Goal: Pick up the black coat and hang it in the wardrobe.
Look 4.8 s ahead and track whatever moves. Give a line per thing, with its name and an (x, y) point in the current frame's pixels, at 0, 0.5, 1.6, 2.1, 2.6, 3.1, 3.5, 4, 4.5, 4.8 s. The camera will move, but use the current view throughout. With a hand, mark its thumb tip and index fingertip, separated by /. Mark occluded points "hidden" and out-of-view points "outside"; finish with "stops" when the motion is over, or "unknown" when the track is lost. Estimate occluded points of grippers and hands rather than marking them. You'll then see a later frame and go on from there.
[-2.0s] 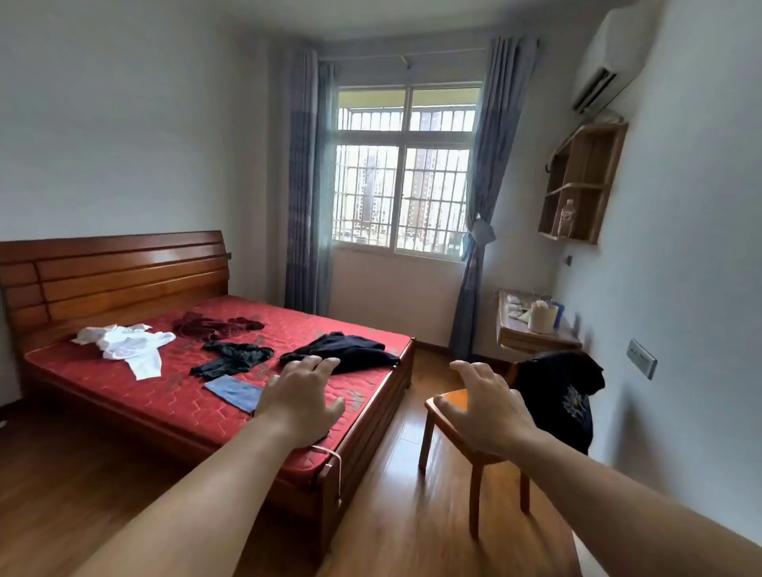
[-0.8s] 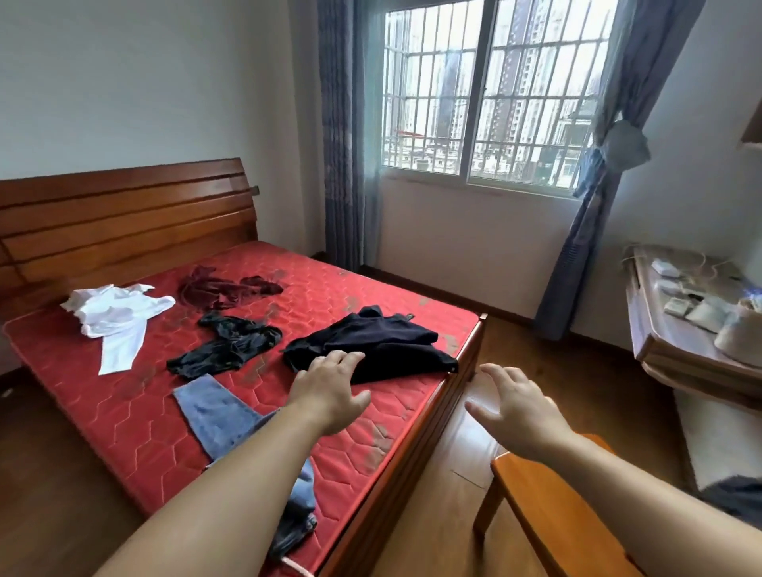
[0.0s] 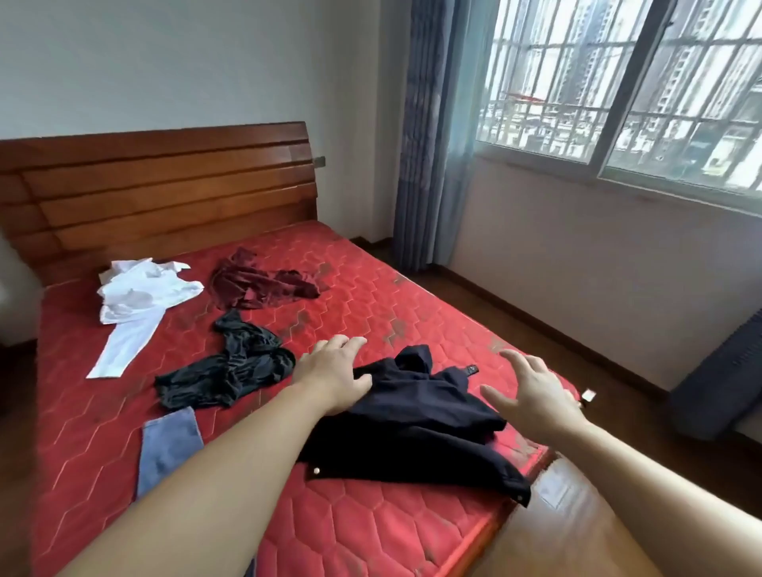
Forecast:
black coat: (411, 422) (411, 422) (404, 414) (425, 425) (412, 374) (433, 332) (419, 353) (448, 324) (484, 316) (458, 312)
left hand: (371, 372)/(364, 333) (374, 337)/(366, 314) (395, 455)/(390, 419) (399, 414)/(398, 421) (419, 307)/(409, 291) (371, 234)/(368, 250) (402, 229)/(401, 236) (424, 234)/(425, 240) (401, 186)/(416, 202) (452, 145)/(457, 181)
right hand: (479, 382)/(499, 346) (445, 332)/(458, 305) (423, 439)/(422, 432) (435, 410)/(438, 405) (422, 319)/(419, 301) (471, 220)/(474, 214) (405, 311)/(406, 251) (468, 165)/(442, 196) (532, 177)/(506, 206) (503, 215)/(496, 178)

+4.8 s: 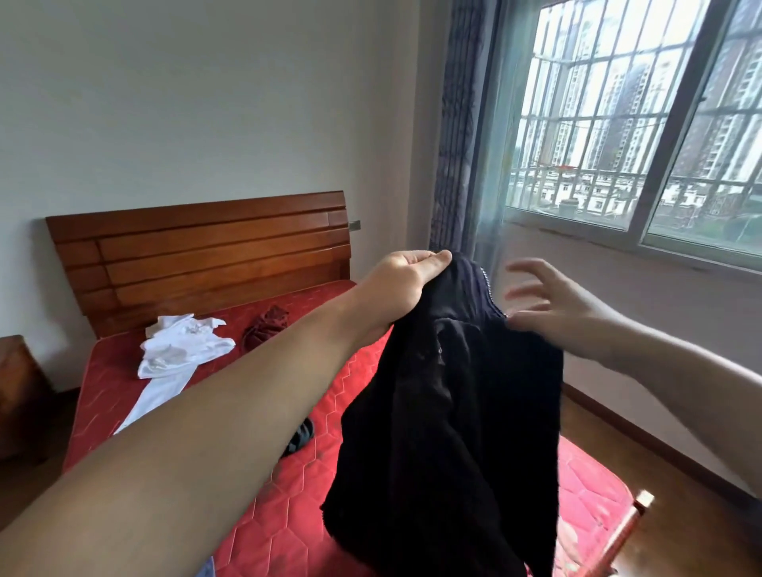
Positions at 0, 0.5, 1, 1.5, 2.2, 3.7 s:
black coat: (452, 428) (431, 432) (520, 399) (526, 443) (433, 474) hidden
left hand: (446, 255)/(454, 286) (408, 284)/(411, 300) (457, 379)/(457, 369) (404, 283)/(418, 300) (305, 312)/(286, 316) unknown
right hand: (504, 320)/(495, 281) (447, 274)/(436, 286) (507, 184)/(493, 201) (583, 289)/(574, 251) (517, 248)/(506, 205) unknown

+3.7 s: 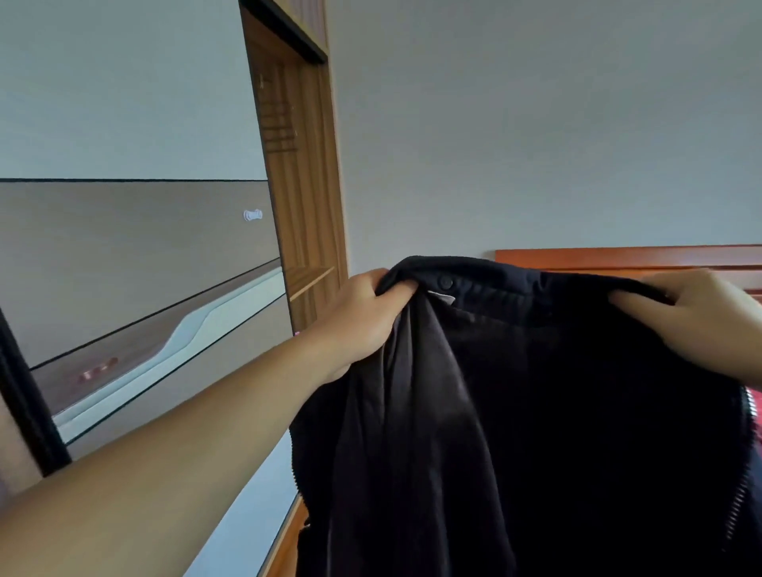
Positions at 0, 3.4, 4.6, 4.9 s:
black coat: (524, 422) (183, 329) (189, 291) (196, 289)
black-framed sliding wardrobe door: (12, 458) (130, 225) (214, 209) (222, 207)
left hand: (414, 274)/(413, 300) (189, 310)/(176, 312) (191, 262)/(180, 264) (195, 260)/(184, 261)
right hand: (606, 291)/(603, 313) (140, 289)/(101, 277) (241, 266)/(214, 248) (245, 260)/(233, 246)

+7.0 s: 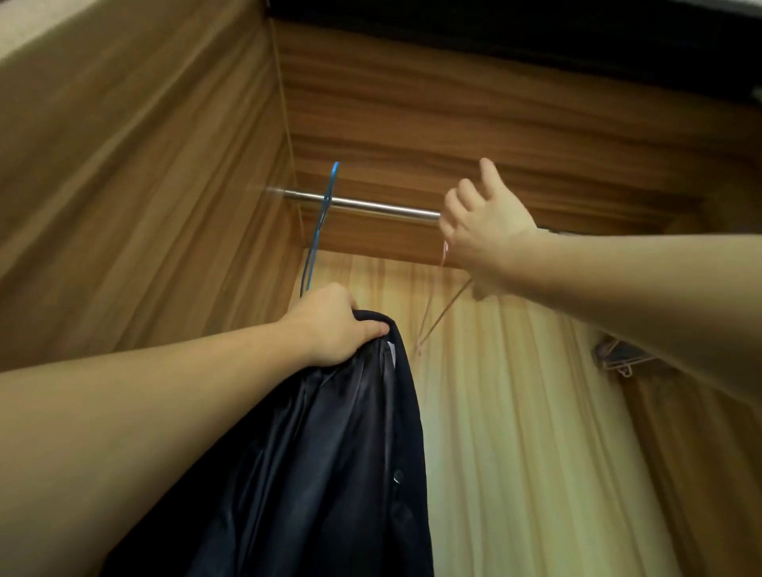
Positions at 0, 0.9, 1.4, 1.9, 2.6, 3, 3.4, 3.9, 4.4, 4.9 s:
black coat: (316, 464) (310, 476) outside outside hidden hidden hidden hidden hidden hidden
pink wire hanger: (443, 292) (498, 314) outside hidden hidden hidden hidden hidden hidden hidden
left hand: (387, 319)/(350, 337) (385, 347)/(348, 370) (473, 401)/(432, 430) (590, 423)/(489, 479) unknown
right hand: (470, 287)/(450, 209) (514, 327)/(527, 334) (500, 415)/(496, 452) outside unknown

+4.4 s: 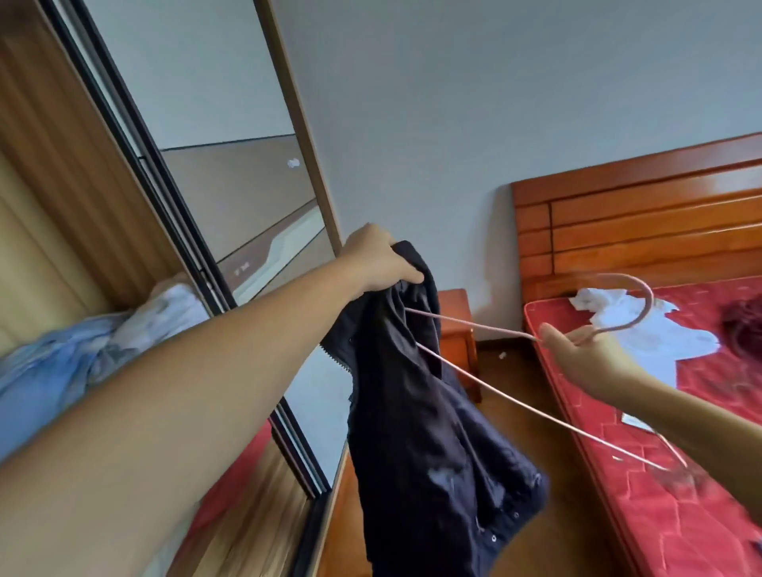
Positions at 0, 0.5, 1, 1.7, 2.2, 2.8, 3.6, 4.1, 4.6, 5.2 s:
black coat: (429, 428) (475, 464) (468, 468) (457, 416) (458, 411) (392, 406) (395, 395) (407, 365) (398, 396) (420, 384)
pink wire hanger: (554, 375) (627, 390) (580, 373) (567, 343) (541, 280) (405, 282) (365, 275) (397, 235) (393, 307) (405, 305)
left hand: (424, 277)/(404, 273) (458, 270)/(448, 256) (459, 274)/(459, 260) (462, 260)/(438, 263) (449, 241)/(429, 247) (309, 260)/(293, 263) (273, 271)/(257, 272) (285, 214)/(276, 225) (295, 265)/(289, 272) (329, 235)/(319, 257)
right hand: (541, 323)/(555, 374) (612, 335)/(650, 365) (545, 304)/(577, 338) (550, 268)/(566, 297) (531, 304)/(538, 277) (471, 354)/(471, 340) (470, 262)/(464, 260) (442, 221)/(460, 182) (379, 251)/(412, 276) (370, 234)/(364, 244)

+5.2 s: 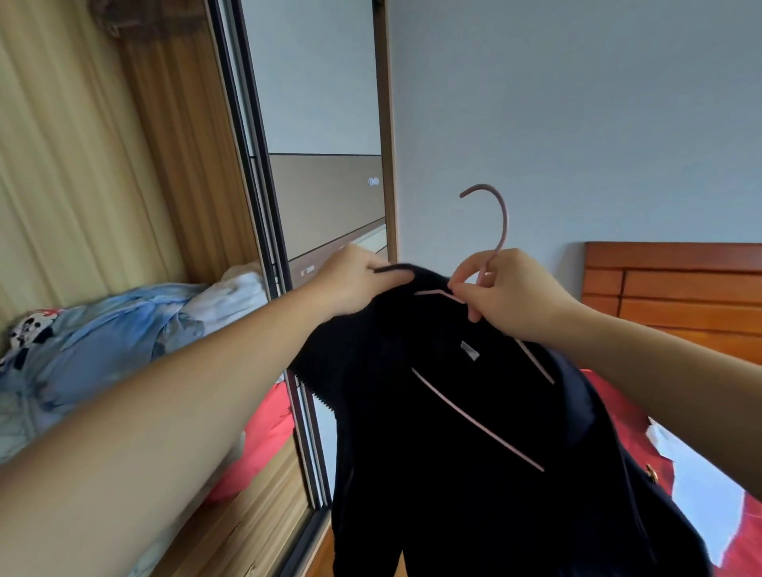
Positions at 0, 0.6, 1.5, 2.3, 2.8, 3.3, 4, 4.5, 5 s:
black coat: (476, 440) (519, 445) (189, 153) outside outside outside outside (13, 12) (53, 44)
pink wire hanger: (476, 357) (479, 355) outside outside outside outside outside outside outside
left hand: (416, 272)/(400, 290) (448, 284)/(444, 284) outside outside outside outside (14, 13)/outside (50, 21)/outside (105, 71)/(63, 8)
right hand: (458, 281)/(451, 290) (472, 292)/(471, 282) outside/(187, 0) outside outside outside outside outside outside

